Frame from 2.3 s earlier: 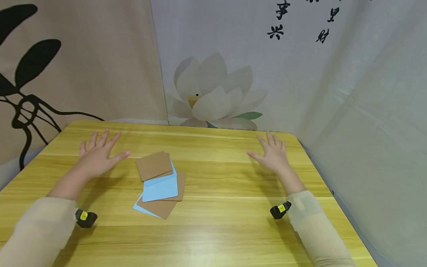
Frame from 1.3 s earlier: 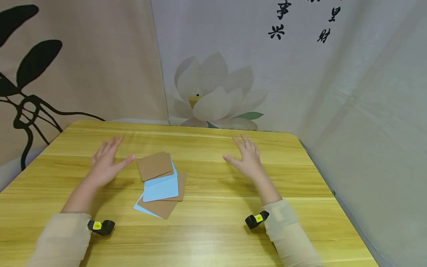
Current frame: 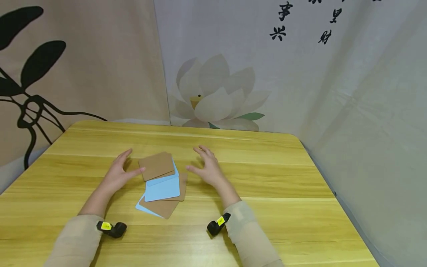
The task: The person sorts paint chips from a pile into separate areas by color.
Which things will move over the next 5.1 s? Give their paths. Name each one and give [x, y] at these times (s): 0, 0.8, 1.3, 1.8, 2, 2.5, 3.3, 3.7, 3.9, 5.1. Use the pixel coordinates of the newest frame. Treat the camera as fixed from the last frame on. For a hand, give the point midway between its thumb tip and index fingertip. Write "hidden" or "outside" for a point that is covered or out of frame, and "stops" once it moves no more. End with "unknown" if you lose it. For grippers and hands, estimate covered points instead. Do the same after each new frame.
brown paint chip: [155, 165] [155, 165] [156, 165] [157, 165] [157, 165] [158, 166] [159, 166] [160, 165] [161, 165] [197, 168]
left hand: [133, 157] [140, 166] unknown
right hand: [186, 156] [170, 160] [165, 163] [162, 165] [162, 165] [162, 166] [162, 166] [163, 166] [164, 166] [199, 169]

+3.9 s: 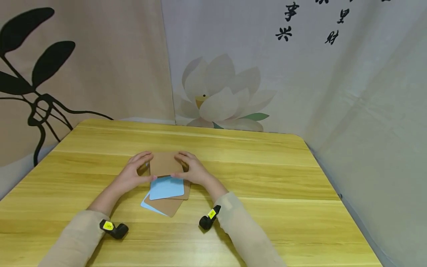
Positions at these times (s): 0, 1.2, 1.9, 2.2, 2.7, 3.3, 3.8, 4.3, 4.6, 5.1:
brown paint chip: [166, 164] [202, 167] [223, 166] stops
left hand: [152, 165] [187, 168] [209, 166] [212, 166] [213, 167] [213, 168] [212, 168] [197, 167] [186, 166] [166, 166]
right hand: [169, 165] [203, 168] [224, 168] [226, 168] [227, 168] [226, 169] [226, 168] [212, 167] [203, 167] [188, 165]

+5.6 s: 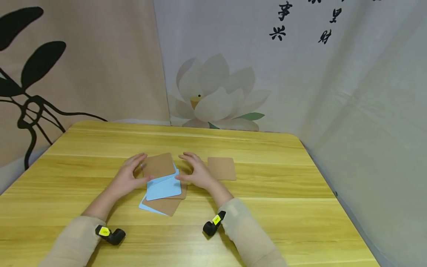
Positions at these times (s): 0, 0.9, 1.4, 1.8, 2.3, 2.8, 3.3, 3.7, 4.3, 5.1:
brown paint chip: [159, 166] [159, 166] [159, 167] [159, 167] [159, 167] [163, 166] [174, 168] [186, 169] [208, 169] [222, 166]
left hand: [147, 166] [143, 168] [143, 169] [144, 170] [144, 170] [148, 170] [159, 172] [171, 172] [193, 169] [208, 166]
right hand: [173, 166] [165, 165] [163, 167] unknown

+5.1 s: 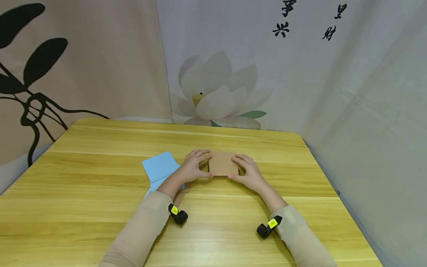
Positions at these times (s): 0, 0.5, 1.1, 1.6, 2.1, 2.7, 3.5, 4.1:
right hand: [226, 166] [226, 167] [226, 168] [226, 168] [225, 166] [212, 168] [185, 167] [174, 165]

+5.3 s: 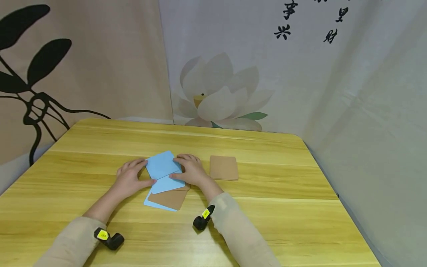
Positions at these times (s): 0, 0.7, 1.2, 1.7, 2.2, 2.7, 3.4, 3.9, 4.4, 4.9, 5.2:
light blue paint chip: [163, 165] [164, 167] [166, 165] [171, 165] [182, 170] [194, 176] [210, 185] [221, 191] [226, 196] stops
left hand: [148, 171] [149, 172] [150, 170] [155, 171] [166, 175] [176, 180] [193, 187] [205, 192] [209, 197] stops

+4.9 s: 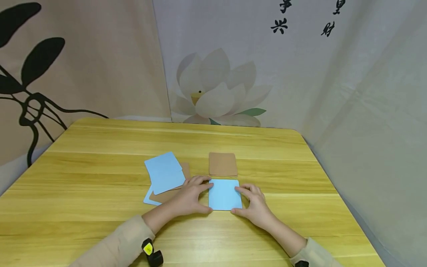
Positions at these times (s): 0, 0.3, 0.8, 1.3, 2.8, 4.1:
left hand: [210, 196] [210, 196] [210, 194] [193, 179] [150, 169] [153, 172]
right hand: [229, 199] [229, 199] [227, 195] [212, 185] [169, 165] [167, 167]

